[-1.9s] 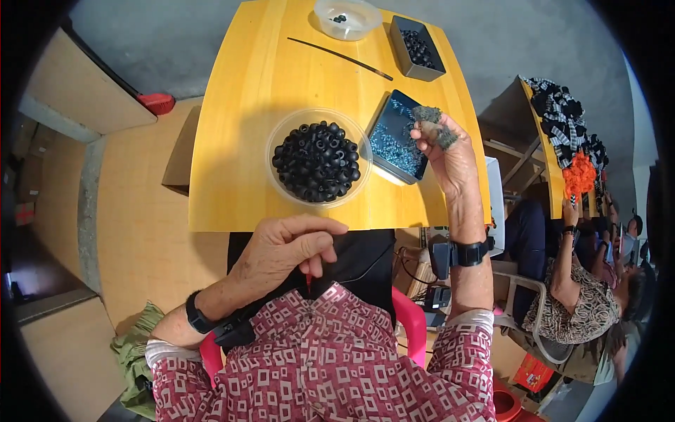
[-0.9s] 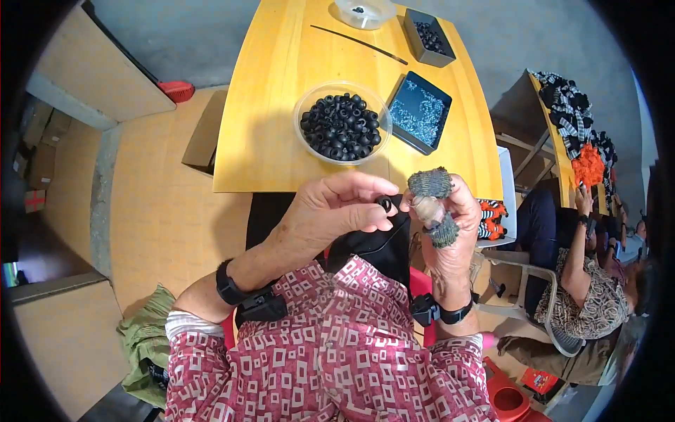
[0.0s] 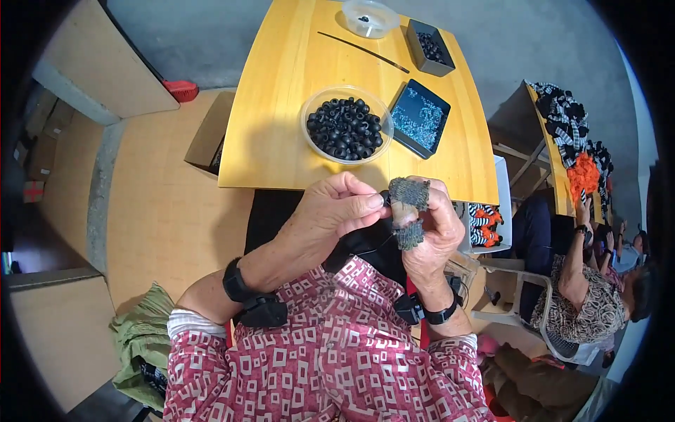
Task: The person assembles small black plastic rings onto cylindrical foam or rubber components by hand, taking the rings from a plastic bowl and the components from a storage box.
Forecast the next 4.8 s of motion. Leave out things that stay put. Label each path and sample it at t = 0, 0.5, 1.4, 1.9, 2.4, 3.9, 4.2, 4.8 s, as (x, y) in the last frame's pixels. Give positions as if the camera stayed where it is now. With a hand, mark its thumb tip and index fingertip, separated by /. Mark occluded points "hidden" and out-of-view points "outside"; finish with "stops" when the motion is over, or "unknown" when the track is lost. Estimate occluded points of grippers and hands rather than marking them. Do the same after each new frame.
black plastic ring: (385, 198) (383, 195) (359, 202) (358, 202) (360, 204) (354, 195) (348, 189) (342, 178)
left hand: (370, 200)/(376, 189) (367, 193)/(380, 184) (345, 201)/(358, 191) (346, 202)/(359, 195) (349, 203)/(362, 197) (342, 196)/(353, 187) (336, 191)/(348, 182) (331, 178)/(344, 167)
right hand: (397, 203)/(404, 190) (395, 208)/(400, 195) (404, 130)/(404, 119) (382, 116)/(369, 102) (366, 127)/(354, 112) (360, 133)/(341, 123) (367, 122)/(351, 110) (377, 183)/(373, 161)

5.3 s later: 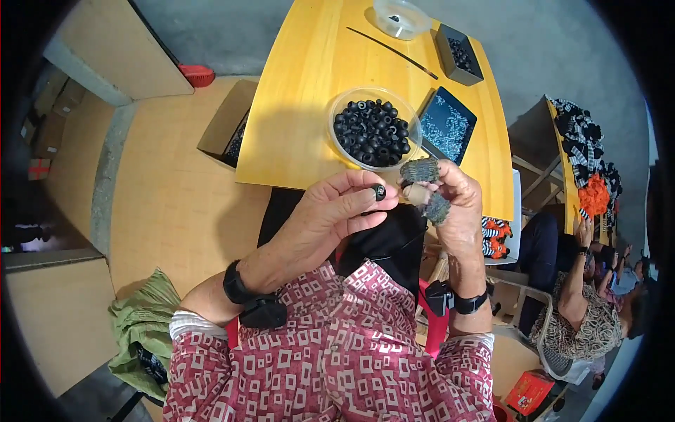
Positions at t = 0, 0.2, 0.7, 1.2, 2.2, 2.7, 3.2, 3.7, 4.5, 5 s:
black plastic ring: (378, 192) (388, 198) (396, 208) (399, 212) (390, 211) (391, 216) (393, 220) (386, 225) (389, 223) (397, 235)
small black plastic insert: hidden (405, 194) (408, 207) (411, 209) hidden hidden hidden hidden hidden hidden
left hand: (368, 190)/(379, 180) (376, 197)/(388, 187) (384, 207)/(395, 194) (389, 212)/(398, 199) (384, 211)/(390, 197) (386, 217)/(393, 204) (384, 217)/(390, 209) (383, 215)/(390, 217) (385, 215)/(392, 223) (387, 233)/(384, 210)
right hand: (408, 192)/(411, 173) (408, 200)/(413, 180) (414, 214)/(419, 194) (416, 219)/(423, 201) (400, 220)/(408, 209) (395, 227)/(403, 210) (390, 227)/(407, 212) (378, 236)/(400, 212) (385, 230)/(404, 217) (392, 239)/(406, 221)

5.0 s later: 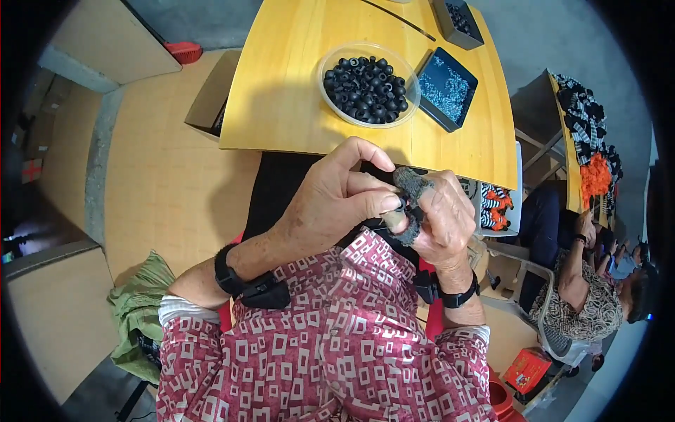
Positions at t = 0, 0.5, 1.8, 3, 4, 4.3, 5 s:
black plastic ring: (402, 202) (390, 185) hidden (209, 99) hidden hidden hidden
left hand: (390, 198)/(386, 173) (388, 124)/(403, 134) (369, 153)/(373, 145) (199, 101)/(204, 88) (245, 91)/(258, 77) (311, 143)/(326, 128) (352, 179)/(365, 169)
right hand: (395, 206)/(411, 185) (370, 191)/(410, 186) (381, 176)/(396, 164) (401, 167)/(398, 156) (488, 92)/(489, 82) (461, 83)/(461, 72) (394, 86)/(381, 69)

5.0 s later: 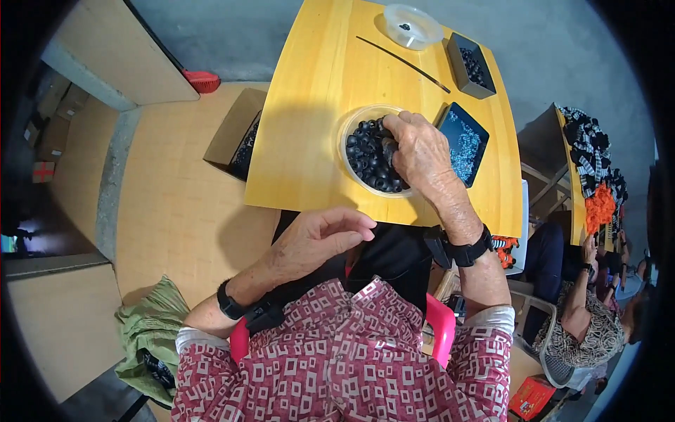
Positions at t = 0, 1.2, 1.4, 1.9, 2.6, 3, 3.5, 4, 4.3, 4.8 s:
black plastic ring: hidden (399, 162) (390, 176) (394, 183) (400, 189) (402, 201) (402, 204) (399, 203) (400, 200) (412, 208)
left hand: (360, 236)/(371, 226) (371, 179)/(379, 169) (375, 170)/(380, 163) (379, 178)/(383, 166) (388, 190)/(394, 177) (391, 197)/(399, 185) (392, 201)/(400, 193) (391, 199)/(399, 191) (390, 196)/(397, 187) (400, 203)/(407, 195)
right hand: (401, 144)/(390, 127) (402, 167)/(401, 146) (393, 188)/(395, 162) (404, 197)/(411, 183) (412, 203)/(415, 182) (488, 158)/(491, 144) (453, 139)/(445, 123) (451, 145)/(447, 128) (458, 146)/(455, 134) (434, 222)/(435, 209)

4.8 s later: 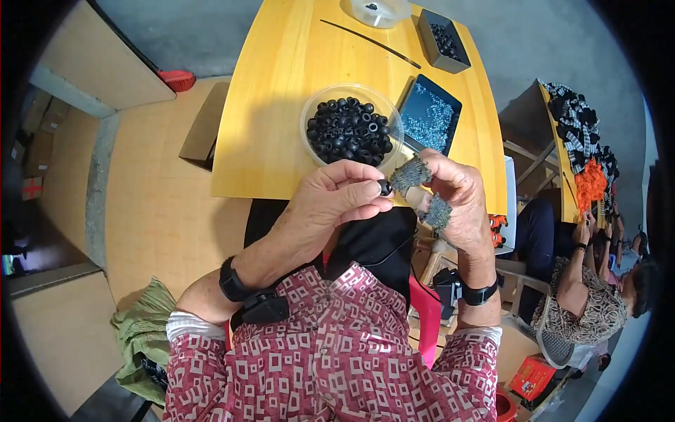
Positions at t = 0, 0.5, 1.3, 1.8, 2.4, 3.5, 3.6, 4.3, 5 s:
black plastic ring: (384, 187) (382, 189) (365, 194) (355, 197) (350, 197) (344, 188) (345, 187) (343, 188) (342, 181)
left hand: (369, 182)/(378, 173) (366, 183)/(375, 176) (357, 196)/(367, 185) (349, 203)/(360, 185) (341, 198)/(354, 189) (337, 191)/(348, 180) stops
right hand: (408, 200)/(407, 186) (400, 194)/(406, 178) (381, 230)/(388, 210) (374, 225)/(380, 208) (372, 136)/(354, 120) (366, 136)/(343, 124) (363, 135)/(341, 124) (375, 126)/(367, 111) (363, 137)/(342, 123)

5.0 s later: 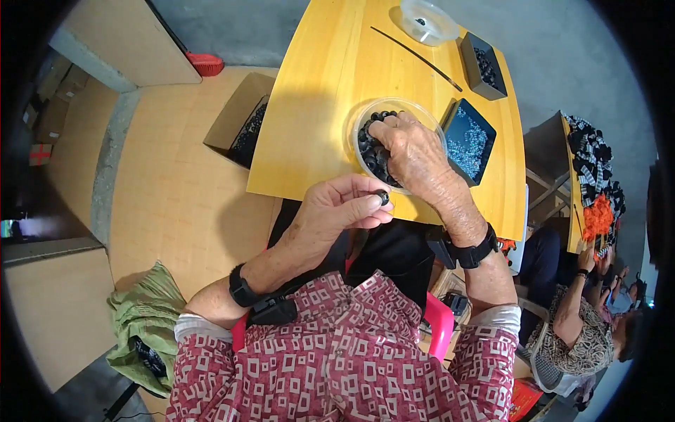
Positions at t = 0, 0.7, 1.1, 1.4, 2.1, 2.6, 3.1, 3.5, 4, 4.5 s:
black plastic ring: (379, 193) (378, 187) (393, 186) (410, 205) (421, 218) (416, 214) (418, 215) stops
small black plastic insert: hidden hidden (418, 182) (429, 205) (433, 215) (434, 207) (434, 211) (434, 214) (433, 218) (428, 217)
right hand: (398, 151)/(380, 135) (409, 153)/(410, 136) (424, 191)/(427, 171) (436, 219)/(441, 195) (439, 234)/(450, 216) (435, 220)/(445, 206) (428, 216)/(435, 199) (424, 224)/(429, 206) (438, 223)/(449, 204) (429, 226)/(441, 210)

